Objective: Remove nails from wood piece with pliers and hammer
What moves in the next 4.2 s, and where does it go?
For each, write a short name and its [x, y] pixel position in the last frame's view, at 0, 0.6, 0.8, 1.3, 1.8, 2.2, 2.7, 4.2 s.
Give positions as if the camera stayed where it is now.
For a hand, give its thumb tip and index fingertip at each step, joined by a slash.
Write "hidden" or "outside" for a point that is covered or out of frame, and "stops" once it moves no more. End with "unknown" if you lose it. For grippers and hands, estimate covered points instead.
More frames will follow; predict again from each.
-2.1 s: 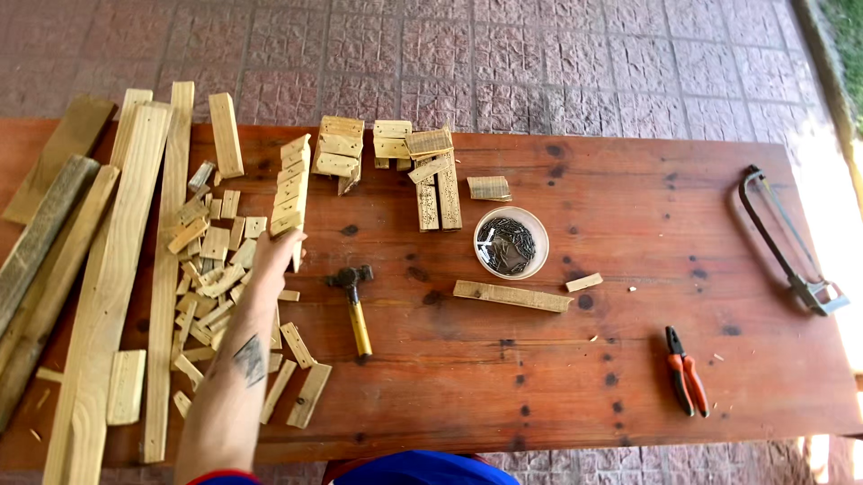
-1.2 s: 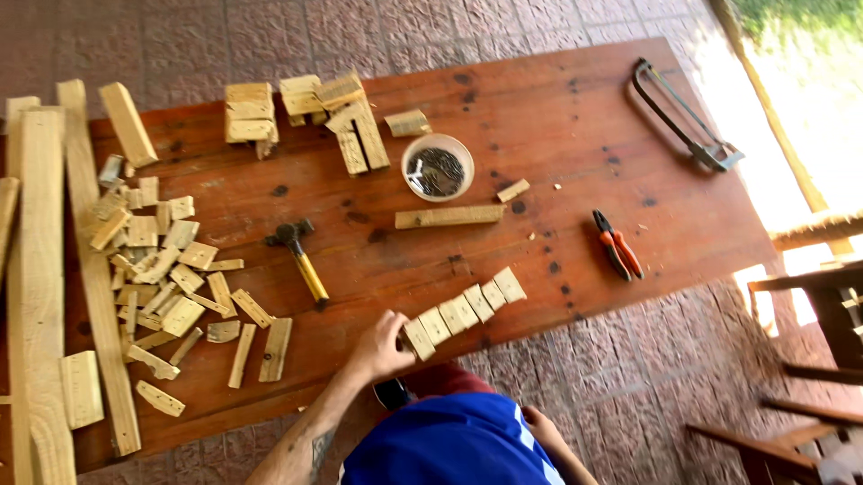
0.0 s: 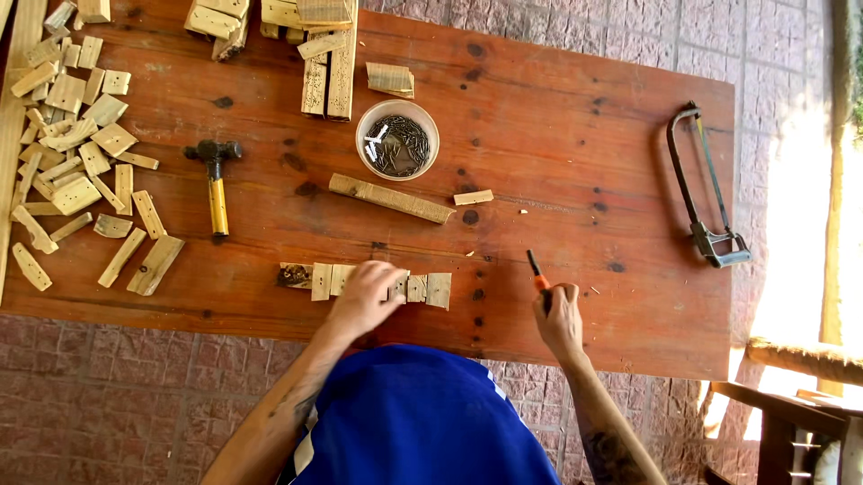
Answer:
wooden strip with nailed slats: [364, 282] [329, 272] stops
orange-handled pliers: [541, 280] [441, 298] [429, 294] [426, 299] [425, 303] [418, 304] [418, 293] [411, 298]
wide small wooden slat: [438, 290] [405, 287] stops
right hand: [538, 297]/[547, 298] [443, 320]/[454, 311] [437, 316]/[443, 307] [452, 311]/[447, 284] [445, 321]/[450, 298] [433, 330]/[440, 314] [439, 322]/[446, 291] [430, 321]/[455, 305]

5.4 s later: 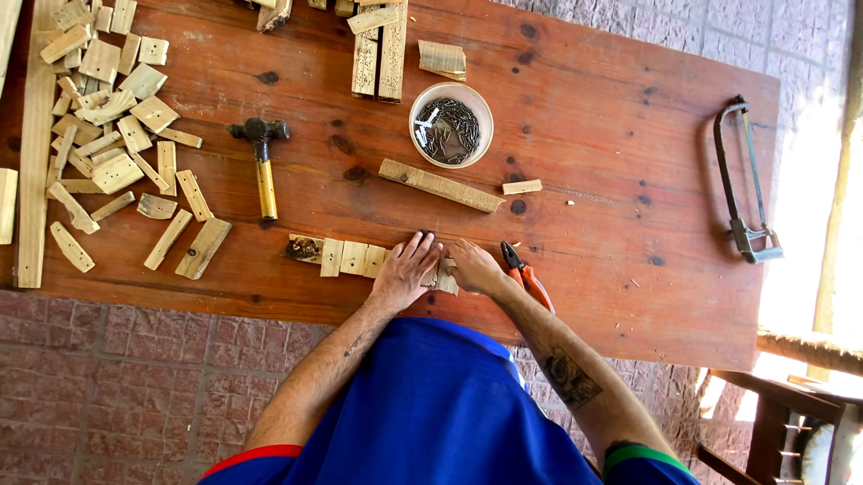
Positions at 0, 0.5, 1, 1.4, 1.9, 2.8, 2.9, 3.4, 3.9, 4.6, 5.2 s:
yellow-handled hammer: [264, 164] [264, 164] [264, 164] [264, 164] [264, 164] [264, 164] [264, 164] [326, 146] [533, 304] [503, 303] [503, 307]
wide small wooden slat: [448, 273] [458, 256] [464, 270] [460, 273] [462, 266] [275, 310] [253, 327] [297, 310] [461, 287] [466, 273] [464, 274]
left hand: [430, 293]/[441, 247] [439, 288]/[443, 240] [456, 272]/[454, 259] [447, 264]/[454, 266] [463, 270]/[460, 275] [269, 315]/[264, 299] [251, 335]/[242, 320] [306, 323]/[288, 301] [456, 308]/[463, 273] [458, 285]/[466, 256] [458, 285]/[466, 252]
right hand: [446, 272]/[449, 258] [466, 261]/[470, 249] [478, 289]/[472, 280] [471, 274]/[466, 265] [468, 273]/[454, 261] [293, 213]/[307, 196] [269, 189]/[296, 174] [316, 152]/[348, 154] [532, 304]/[518, 328] [496, 308]/[490, 328] [500, 307]/[499, 331]

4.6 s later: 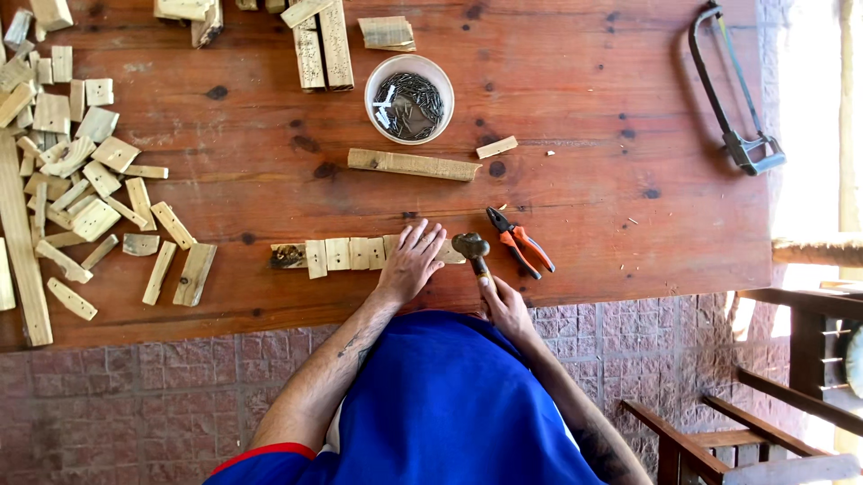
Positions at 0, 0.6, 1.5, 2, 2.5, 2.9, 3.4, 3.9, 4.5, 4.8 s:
orange-handled pliers: [516, 240] [516, 240] [516, 240] [516, 240] [510, 233] [473, 252] [468, 254] [469, 271] [475, 184] [450, 125]
yellow-handled hammer: [484, 273] [481, 278] [506, 285] [489, 288] [477, 289] stops
wide small wooden slat: [449, 251] [447, 252] [433, 225] [412, 246] [415, 243] [416, 237] [422, 246] [429, 264] [388, 265] [387, 273]
left hand: [444, 264]/[446, 233] [444, 263]/[445, 229] [425, 224]/[435, 239] [393, 245]/[426, 249] [385, 226]/[433, 238] [386, 218]/[436, 240] [401, 226]/[442, 247] [422, 228]/[444, 282] [370, 234]/[413, 257] [367, 240]/[409, 273]
right hand: [482, 279]/[482, 300] [484, 277]/[489, 301] [504, 291]/[522, 305] [494, 281]/[506, 279] [512, 248]/[523, 258] [472, 276]/[489, 273] [475, 274]/[492, 255] [474, 296]/[480, 267] [477, 206]/[494, 200] [444, 150]/[465, 142]

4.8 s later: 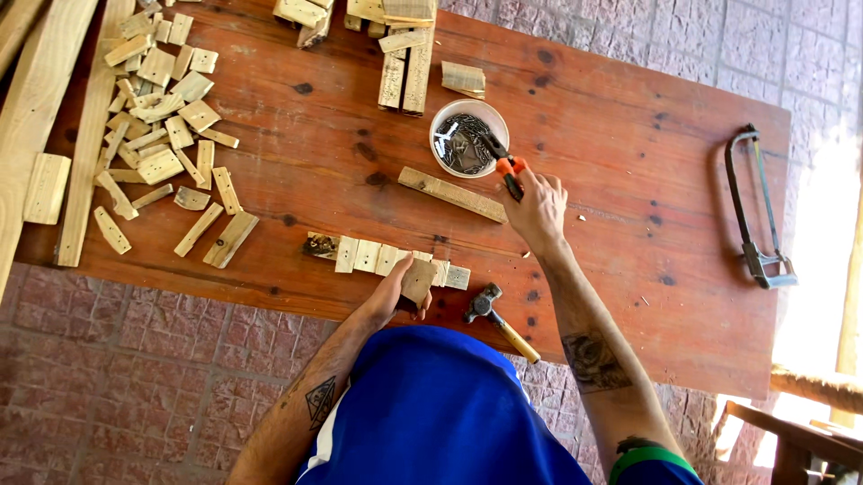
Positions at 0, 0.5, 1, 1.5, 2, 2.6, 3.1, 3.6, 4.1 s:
orange-handled pliers: [508, 167] [528, 262] [556, 280] stops
yellow-handled hammer: [499, 322] [499, 322] [499, 322] [499, 322] [499, 322] [499, 322] [499, 322] [512, 326] [515, 299]
wide small wooden slat: [418, 282] [352, 191] [336, 174] stops
short small wooden slat: [440, 272] [440, 272] [440, 272] [441, 273] [443, 260] [466, 272] [475, 270] stops
left hand: [407, 248]/[436, 289] [359, 200]/[346, 191] [411, 257]/[410, 226] [430, 291]/[436, 245] [433, 291]/[436, 249] [464, 270]/[470, 256] [470, 285]/[472, 264] stops
right hand: [496, 188]/[516, 186] [515, 276]/[531, 276] [542, 305]/[555, 297] [446, 266]/[452, 260] [442, 262]/[442, 253] [475, 277]/[476, 266] [504, 278]/[502, 261] [502, 336]/[515, 329] [505, 306]/[511, 321]

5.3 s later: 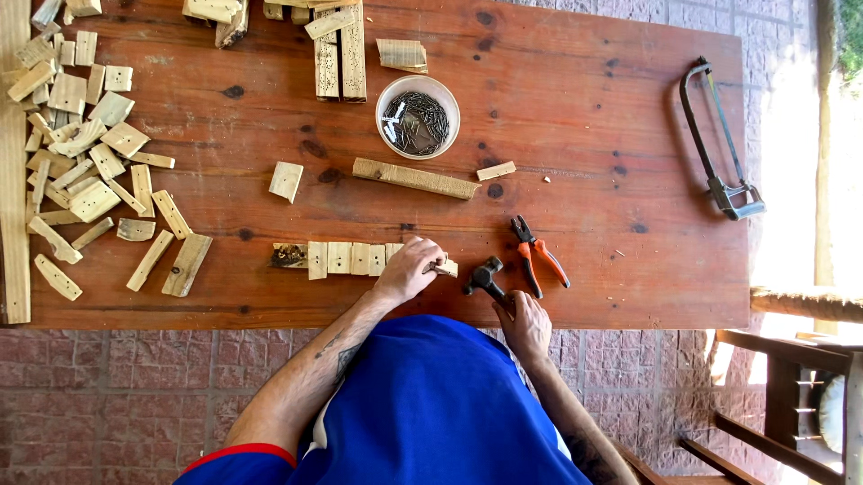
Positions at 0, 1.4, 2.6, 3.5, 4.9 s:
orange-handled pliers: [534, 252] [463, 264] [489, 181] [498, 228] [557, 254]
short small wooden slat: [444, 267] [416, 252] [344, 245] [289, 173] [234, 167]
left hand: [436, 274]/[438, 267] [396, 220]/[444, 236] [334, 228]/[351, 239] [296, 184]/[275, 162] [395, 277]/[395, 232]
right hand: [492, 302]/[509, 297] [463, 287]/[480, 279] [489, 202]/[507, 201] [482, 249]/[501, 250] [402, 246]/[404, 239]

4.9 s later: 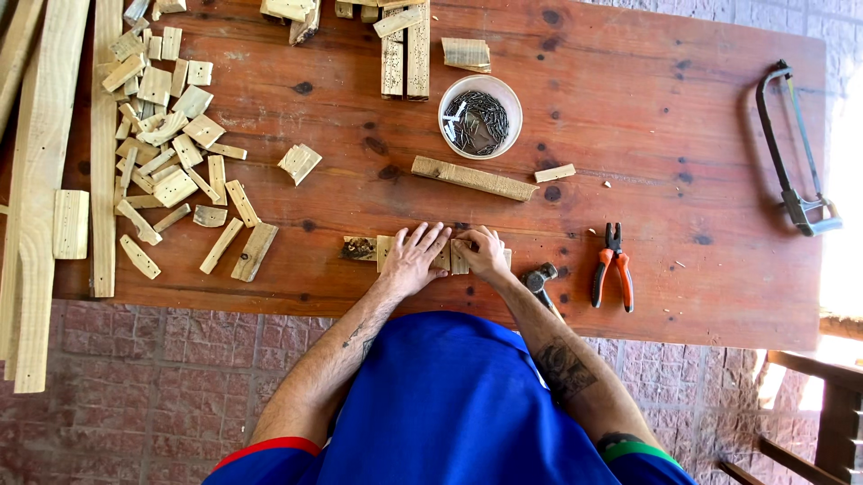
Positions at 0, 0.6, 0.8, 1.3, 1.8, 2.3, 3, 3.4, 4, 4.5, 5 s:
wooden strip with nailed slats: [426, 255] [428, 252] [429, 252] [427, 250] [430, 250] [414, 248] [402, 246] stops
yellow-handled hammer: [547, 298] [547, 298] [547, 298] [547, 298] [547, 298] [547, 298] [547, 298] [565, 295] [530, 276] [537, 276] [541, 264]
narrow small wooden slat: [460, 257] [460, 256] [463, 257] [463, 262] [499, 254] [525, 258] [493, 253] stops
left hand: [447, 275]/[450, 230] [448, 274]/[452, 230] [449, 274]/[453, 230] [447, 272]/[454, 229] [460, 253]/[470, 234] [451, 267]/[466, 245] [475, 262]/[477, 248] stops
right hand: [454, 244]/[456, 237] [456, 245]/[458, 241] [458, 245]/[459, 242] [460, 251]/[461, 249] [506, 269]/[505, 260] [528, 265]/[530, 245] [525, 259]/[531, 247] [539, 299]/[552, 295] [508, 274]/[516, 270] [525, 269]/[522, 273] [532, 259]/[522, 273]

